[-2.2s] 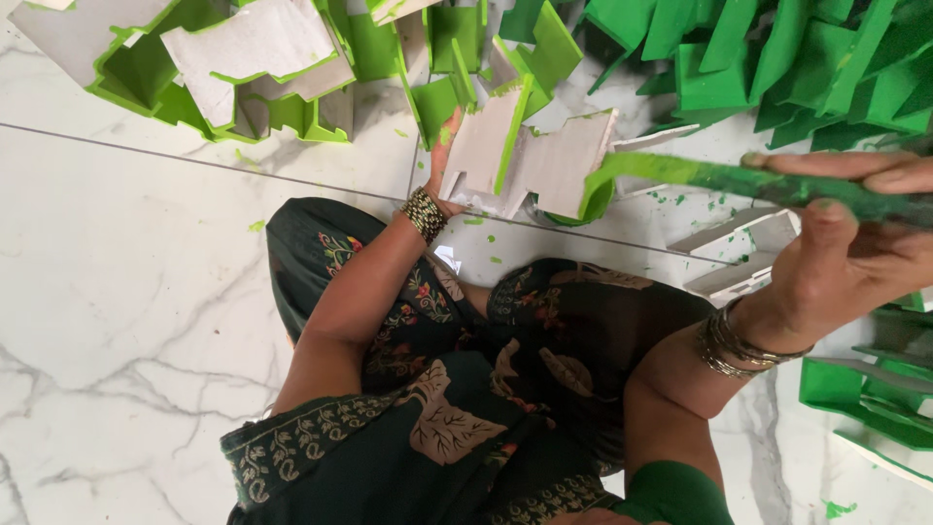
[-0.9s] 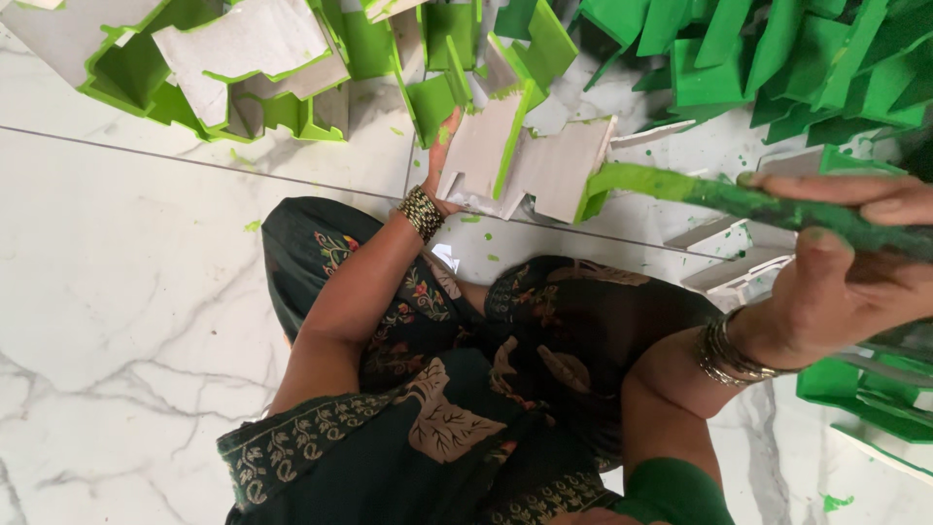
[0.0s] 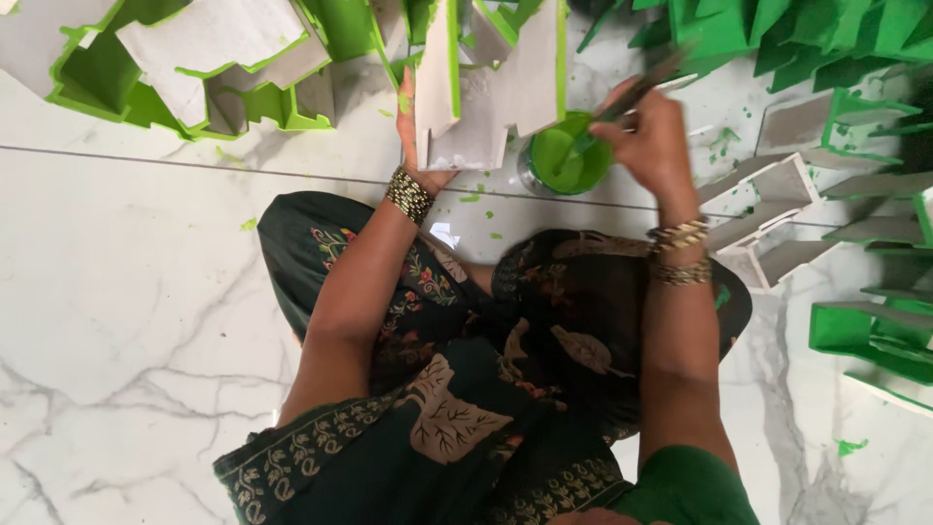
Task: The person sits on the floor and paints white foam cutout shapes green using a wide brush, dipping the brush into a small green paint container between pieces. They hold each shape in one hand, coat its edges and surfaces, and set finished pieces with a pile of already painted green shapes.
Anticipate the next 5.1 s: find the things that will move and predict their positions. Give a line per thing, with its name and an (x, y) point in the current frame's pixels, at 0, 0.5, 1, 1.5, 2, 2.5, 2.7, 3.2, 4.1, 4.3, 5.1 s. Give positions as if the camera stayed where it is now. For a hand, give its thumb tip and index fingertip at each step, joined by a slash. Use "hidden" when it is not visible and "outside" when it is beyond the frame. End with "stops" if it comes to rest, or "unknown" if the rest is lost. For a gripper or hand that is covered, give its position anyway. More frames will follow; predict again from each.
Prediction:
white foam cutout with lime edges: (485, 88) (502, 90) (508, 91) (510, 120) (511, 127) (514, 138) (517, 150) (513, 147) (522, 135) (517, 111) (521, 130)
long wide paintbrush: (620, 105) (633, 100) (769, 92) (784, 150) (786, 153) (792, 153) (812, 99) (819, 131) (873, 86) (892, 96) (799, 77)
left hand: (406, 73)/(452, 68) (417, 72)/(462, 62) (425, 71)/(477, 63) (442, 81)/(485, 76) (442, 85)/(482, 82) (445, 87)/(490, 88) (449, 91)/(495, 91) (448, 91)/(492, 92) (430, 91)/(479, 88) (436, 140)/(431, 62) (495, 196)/(445, 96)
right hand: (594, 126)/(609, 106) (614, 120)/(622, 103) (718, 104)/(768, 75) (918, 151)/(852, 136) (873, 160)/(862, 137) (874, 160)/(924, 120) (912, 126)/(910, 97) (875, 146)/(930, 131) outside outside (832, 72)/(902, 74)

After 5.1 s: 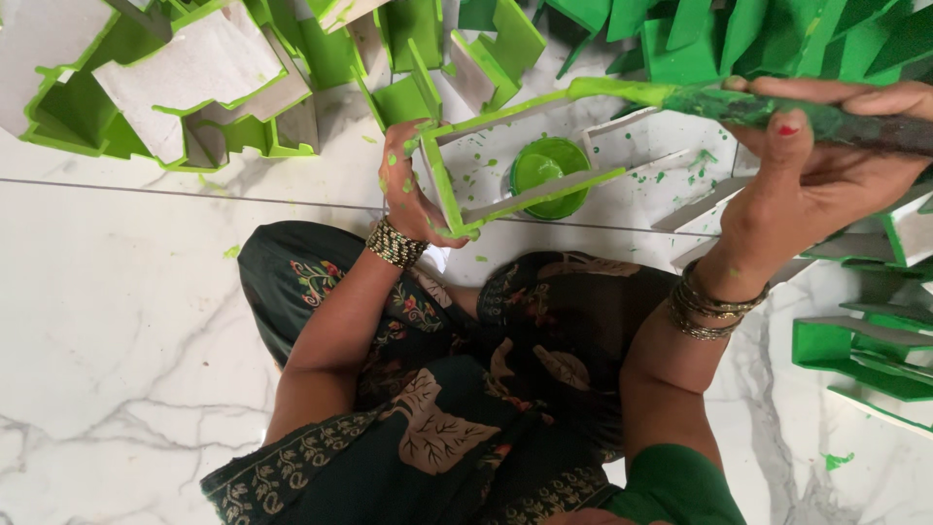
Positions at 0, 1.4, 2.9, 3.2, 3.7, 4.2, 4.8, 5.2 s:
white foam cutout with lime edges: (503, 157) (499, 158) (530, 117) (527, 102) (518, 112) (519, 83) (505, 57) (479, 87)
long wide paintbrush: (765, 112) (773, 179) (818, 103) (818, 100) (796, 127) (818, 116) (773, 144) (703, 263)
left hand: (478, 222)/(426, 126) (420, 114)/(466, 115) (453, 119)/(483, 110) (504, 182)/(436, 95) (515, 184)/(444, 102) (435, 114)/(469, 99) (461, 118)/(521, 99) (451, 142)/(497, 105)
right hand: (796, 110)/(862, 110) (904, 185)/(872, 161) outside/(919, 116) outside/(923, 113) (930, 186)/(902, 132) outside (891, 194)/(882, 150) (688, 262)/(753, 271)

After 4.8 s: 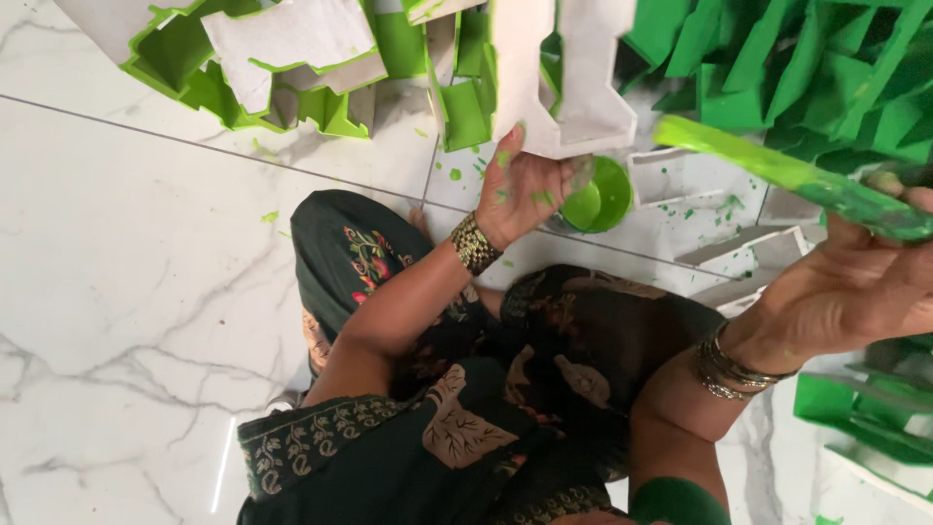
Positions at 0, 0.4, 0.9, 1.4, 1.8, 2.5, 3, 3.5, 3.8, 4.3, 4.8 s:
white foam cutout with lime edges: (566, 76) (533, 101) (532, 109) (524, 113) (527, 112) (530, 113) (534, 110) (539, 107) (542, 107) (543, 102) (604, 112)
long wide paintbrush: (816, 184) (741, 282) (691, 318) (711, 318) (731, 297) (738, 308) (718, 309) (671, 321) (655, 335) (661, 340) (709, 299)
left hand: (516, 124)/(571, 118) (499, 146)/(544, 122) (498, 151)/(543, 133) (491, 159)/(538, 137) (492, 168)/(543, 141) (489, 162)/(543, 136) (495, 150)/(548, 130) (500, 150)/(543, 130) (500, 148)/(551, 135) (490, 131)/(552, 122) (516, 126)/(583, 146)
right hand: (926, 240)/(919, 202) (728, 277)/(787, 296) (675, 288)/(723, 320) (701, 303)/(745, 327) (712, 269)/(762, 301) (718, 296)/(768, 317) (696, 297)/(748, 317) (645, 296)/(701, 320) (625, 299)/(683, 329) (625, 304)/(685, 331) (687, 273)/(757, 302)

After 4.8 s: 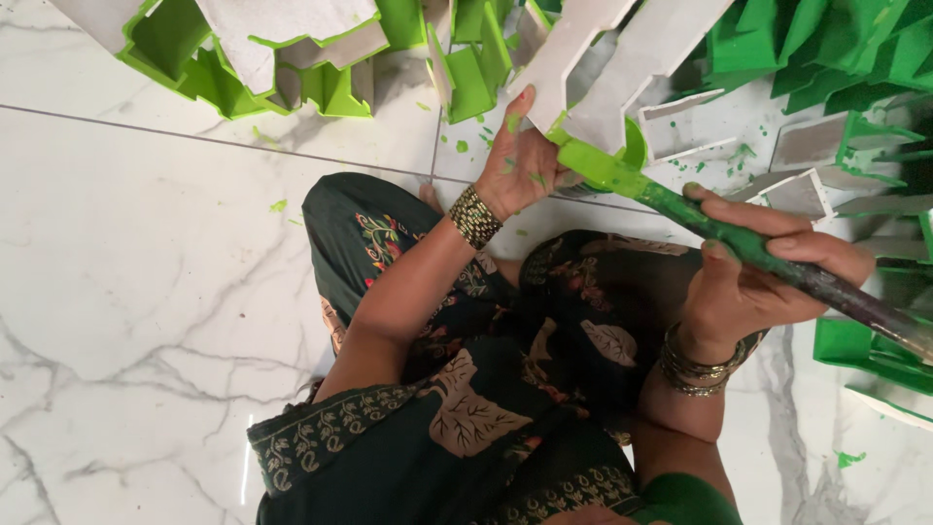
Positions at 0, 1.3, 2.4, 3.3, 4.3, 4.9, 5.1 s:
long wide paintbrush: (744, 242) (779, 150) (726, 165) (766, 137) (742, 153) (747, 151) (730, 137)
left hand: (523, 89)/(591, 105) (503, 82)/(569, 91) (503, 92)/(562, 104) stops
right hand: (719, 218)/(793, 240) (770, 144)/(844, 138) (675, 160)/(730, 146) (741, 121)/(820, 128) (676, 138)/(742, 125) (690, 140)/(750, 131) (675, 124)/(730, 118)

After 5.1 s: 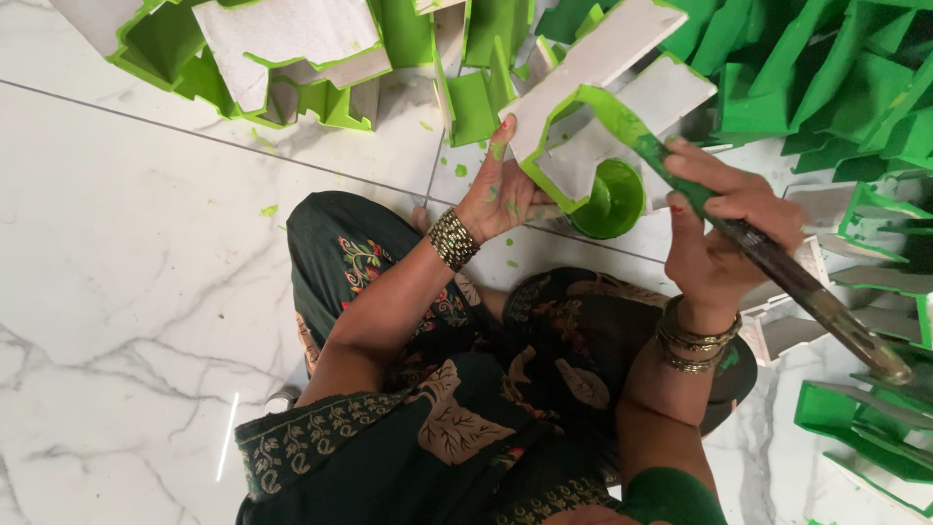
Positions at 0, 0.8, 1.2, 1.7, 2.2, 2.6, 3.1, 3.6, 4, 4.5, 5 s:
white foam cutout with lime edges: (605, 99) (590, 87) (588, 87) (585, 87) (583, 87) (582, 87) (585, 88) (594, 93) (581, 96) (548, 112) (545, 114)
long wide paintbrush: (722, 216) (682, 225) (687, 230) (671, 227) (659, 211) (665, 212) (677, 207) (676, 223) (775, 227) (649, 177) (693, 195)
left hand: (502, 122)/(569, 141) (495, 117)/(565, 145) (497, 117)/(560, 140) (495, 117)/(561, 155) (496, 117)/(557, 145) (494, 118)/(556, 151) (495, 119)/(558, 145) (498, 117)/(558, 139) (487, 103)/(559, 134) (473, 110)/(545, 140) (472, 109)/(547, 138)
right hand: (668, 192)/(723, 197) (641, 198)/(676, 210) (643, 197)/(680, 207) (634, 196)/(666, 209) (624, 183)/(648, 193) (632, 185)/(657, 193) (628, 182)/(660, 186) (620, 199)/(651, 204) (754, 223)/(815, 228) (617, 193)/(629, 182) (660, 200)/(673, 187)

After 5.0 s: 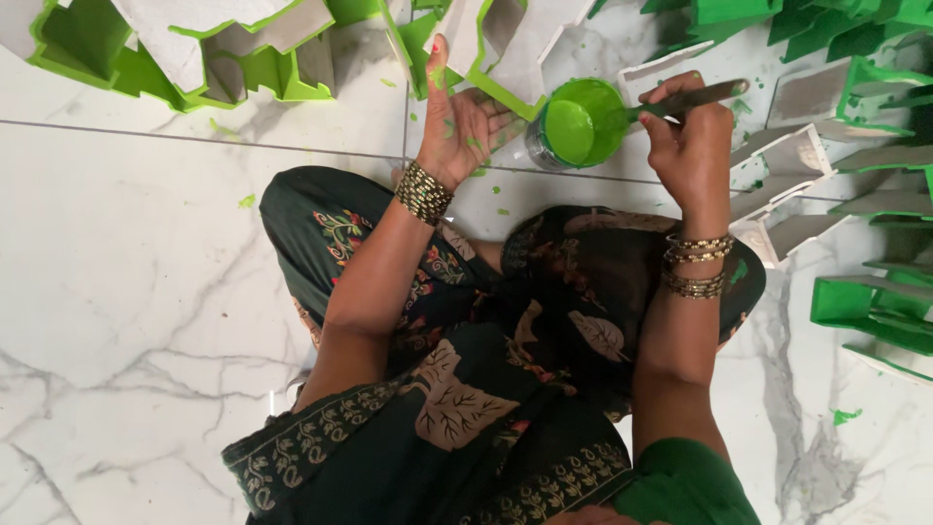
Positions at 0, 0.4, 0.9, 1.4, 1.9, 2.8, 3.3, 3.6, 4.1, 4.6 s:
white foam cutout with lime edges: (510, 44) (533, 12) (561, 20) (566, 45) (567, 42) (566, 45) (569, 48) (578, 59) (585, 71) (539, 91)
long wide paintbrush: (678, 102) (788, 90) (792, 26) (776, 42) (774, 45) (760, 65) (775, 63) (822, 25) (858, 11) (849, 57)
left hand: (431, 51)/(518, 72) (444, 21)/(520, 44) (464, 65)/(550, 96) (477, 84)/(548, 101) (475, 82)/(550, 99) (473, 82)/(547, 98) (474, 83)/(546, 98) (479, 89)/(549, 109) (483, 94)/(544, 107) (456, 83)/(517, 81)
right hand: (645, 115)/(656, 97) (732, 86)/(778, 71) (790, 36)/(890, 24) (761, 39)/(858, 36) (760, 42)/(850, 40) (713, 54)/(816, 52) (731, 50)/(827, 53) (820, 34)/(912, 44) (862, 11)/outside outside

